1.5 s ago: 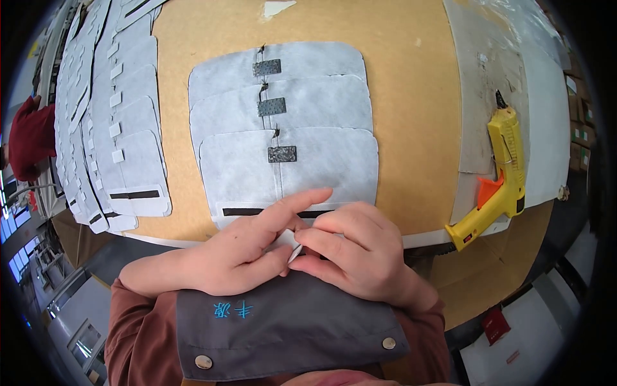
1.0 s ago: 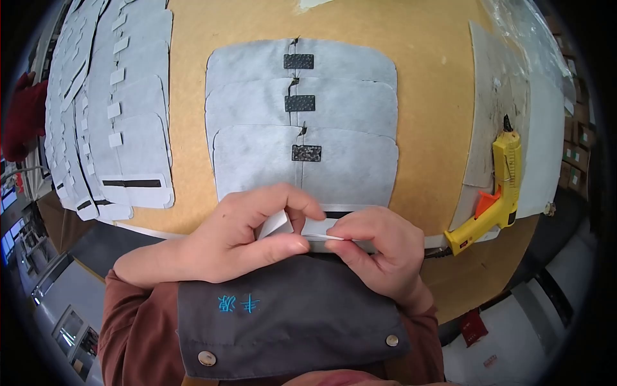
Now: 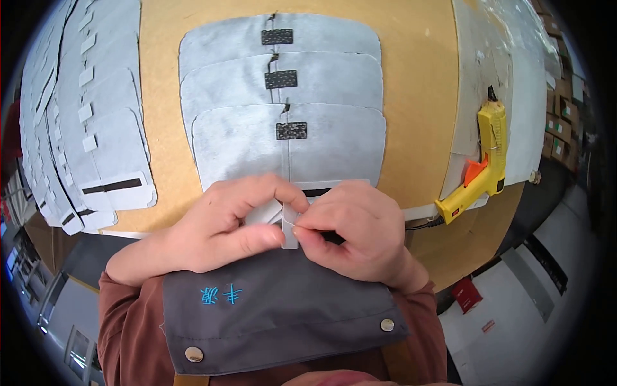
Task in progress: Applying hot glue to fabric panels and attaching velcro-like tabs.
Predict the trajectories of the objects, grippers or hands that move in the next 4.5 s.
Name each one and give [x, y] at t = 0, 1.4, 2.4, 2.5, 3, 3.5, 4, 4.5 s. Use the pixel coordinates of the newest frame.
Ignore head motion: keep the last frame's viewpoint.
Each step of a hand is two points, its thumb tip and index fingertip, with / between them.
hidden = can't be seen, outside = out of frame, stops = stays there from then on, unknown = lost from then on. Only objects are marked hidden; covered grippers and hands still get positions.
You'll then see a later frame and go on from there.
white rectangular tab: [290, 226] [290, 179] [292, 130] stops
bunch of white tabs: [264, 213] [253, 199] hidden hidden hidden hidden hidden [246, 181]
left hand: [290, 229]/[299, 214] [261, 185]/[271, 180] [253, 176]/[282, 140] [251, 175]/[282, 139] [251, 171]/[280, 136] [243, 179]/[281, 136] [249, 173]/[279, 139] [248, 156]/[279, 124]
right hand: [301, 222]/[309, 222] [307, 192]/[317, 185] [319, 143]/[328, 145] [327, 146]/[334, 141] [317, 170]/[310, 137] [308, 172]/[309, 134] [312, 180]/[307, 146] [313, 166]/[309, 132]

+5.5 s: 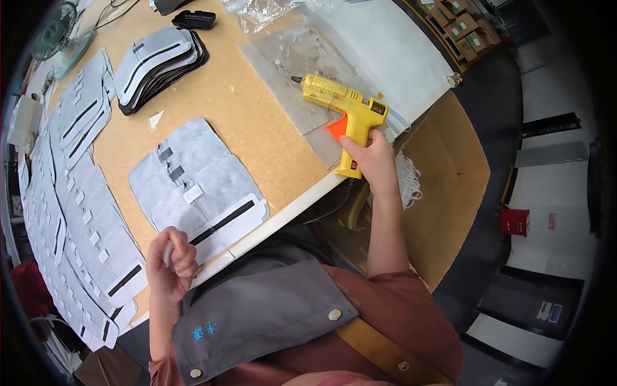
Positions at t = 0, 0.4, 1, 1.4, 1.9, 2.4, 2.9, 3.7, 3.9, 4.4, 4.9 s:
yellow hot glue gun: [355, 109] [369, 113] [336, 135] [289, 127] [264, 137] [276, 139] [283, 146] [302, 152] [302, 152] [317, 165] [318, 169]
translucent glue stick: hidden hidden hidden hidden [360, 82] [406, 72] [394, 75] [448, 168] [434, 171] [430, 200] [417, 189]
left hand: [158, 229]/[173, 252] [199, 245]/[213, 241] [326, 224]/[301, 203] [309, 207]/[294, 207] [286, 208]/[274, 208] [296, 212]/[280, 212] [302, 221]/[285, 217] [317, 229]/[301, 225] [320, 232]/[301, 228] [328, 246]/[312, 236] [336, 244]/[316, 235]
right hand: [342, 138]/[355, 135] [347, 149]/[358, 132] [337, 175]/[317, 149] [376, 127]/[375, 119] [386, 106]/[385, 104] [409, 107]/[414, 105] [400, 104]/[404, 105] [445, 165]/[423, 151] [418, 168]/[400, 154] [386, 190]/[398, 179] [352, 224]/[313, 166]

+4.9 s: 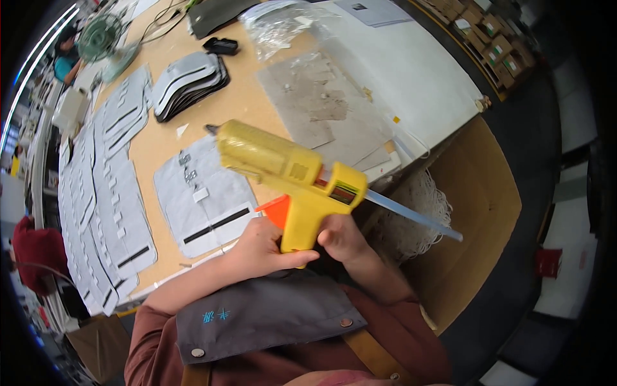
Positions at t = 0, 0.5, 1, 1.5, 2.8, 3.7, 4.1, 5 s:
yellow hot glue gun: [297, 180] [318, 135] [245, 167] [243, 168] [247, 168] [259, 166] [259, 165] [255, 173]
translucent glue stick: [410, 213] [415, 205] [236, 139] [195, 123] [191, 130] [211, 127] [212, 127] [206, 129]
left hand: [315, 258]/[301, 248] [252, 244]/[246, 239] [185, 223]/[180, 212] [189, 224]/[178, 203] stops
right hand: [323, 238]/[304, 181] [320, 177]/[297, 130] [245, 205]/[247, 168] [242, 197]/[246, 174] [242, 198]/[252, 175] [255, 194]/[263, 173] [254, 194]/[265, 173] [253, 202]/[258, 180]

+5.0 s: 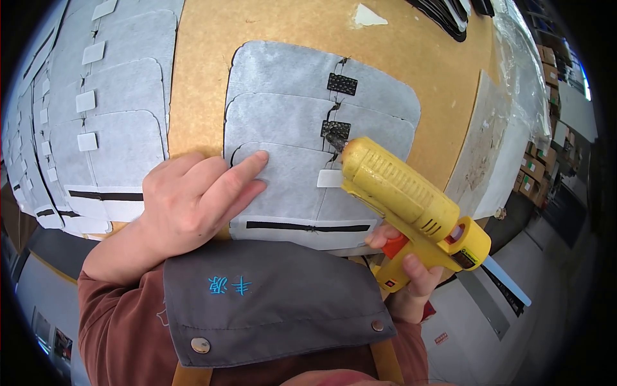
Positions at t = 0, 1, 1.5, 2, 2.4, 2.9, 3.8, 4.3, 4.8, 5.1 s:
right hand: [403, 261]/[402, 206] [404, 258]/[404, 203] [410, 254]/[406, 203] [410, 254]/[406, 204] [406, 255]/[406, 203] [415, 250]/[402, 213] [406, 260]/[404, 211] [403, 256]/[401, 201] [406, 261]/[404, 212] [407, 255]/[404, 204]

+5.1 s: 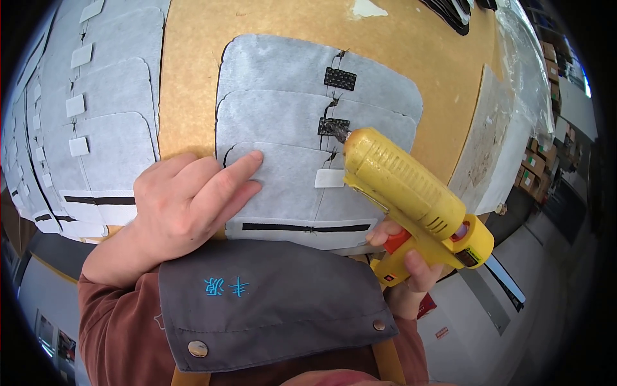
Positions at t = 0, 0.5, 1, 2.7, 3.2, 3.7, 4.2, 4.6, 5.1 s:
yellow hot glue gun: [419, 204] [425, 205] [425, 206] [477, 195] stops
translucent glue stick: [505, 277] [505, 278] [503, 279] hidden [458, 235] stops
white rectangular tab: hidden hidden hidden hidden hidden [296, 263] [327, 275] [339, 266] [334, 132]
bunch of white tabs: hidden hidden hidden [271, 242] [286, 220] [280, 234] [275, 243] hidden hidden
right hand: [409, 256]/[406, 202] [419, 251]/[408, 205] [418, 252]/[407, 209] [455, 230]/[458, 230] [279, 250]/[277, 234] [302, 260]/[311, 250] [342, 260]/[344, 246] [345, 249]/[345, 245] [341, 141]/[355, 149]

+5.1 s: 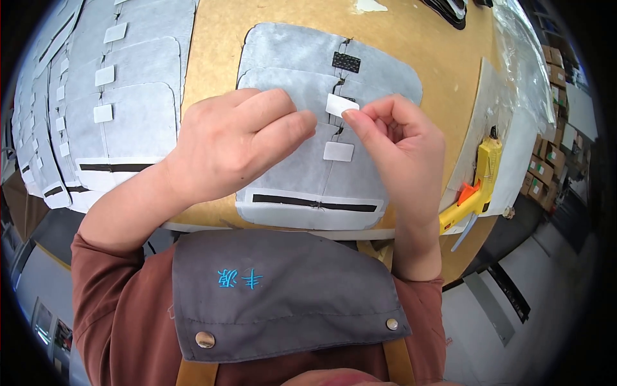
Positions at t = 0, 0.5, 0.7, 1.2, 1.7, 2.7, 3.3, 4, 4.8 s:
left hand: [290, 130]/[305, 118] [289, 125]/[329, 106] [289, 125]/[331, 107] [287, 121]/[334, 107] [282, 119]/[329, 102] [289, 117]/[328, 99] [282, 97]/[299, 69] [273, 85]/[250, 77] [253, 101]/[249, 62]
right hand: [348, 119]/[361, 127] [351, 115]/[365, 119] [364, 124]/[380, 115] [345, 143]/[351, 109] [341, 140]/[344, 108] [365, 135]/[370, 114] [439, 191]/[449, 188] [384, 98]/[402, 87] [382, 120]/[397, 118]

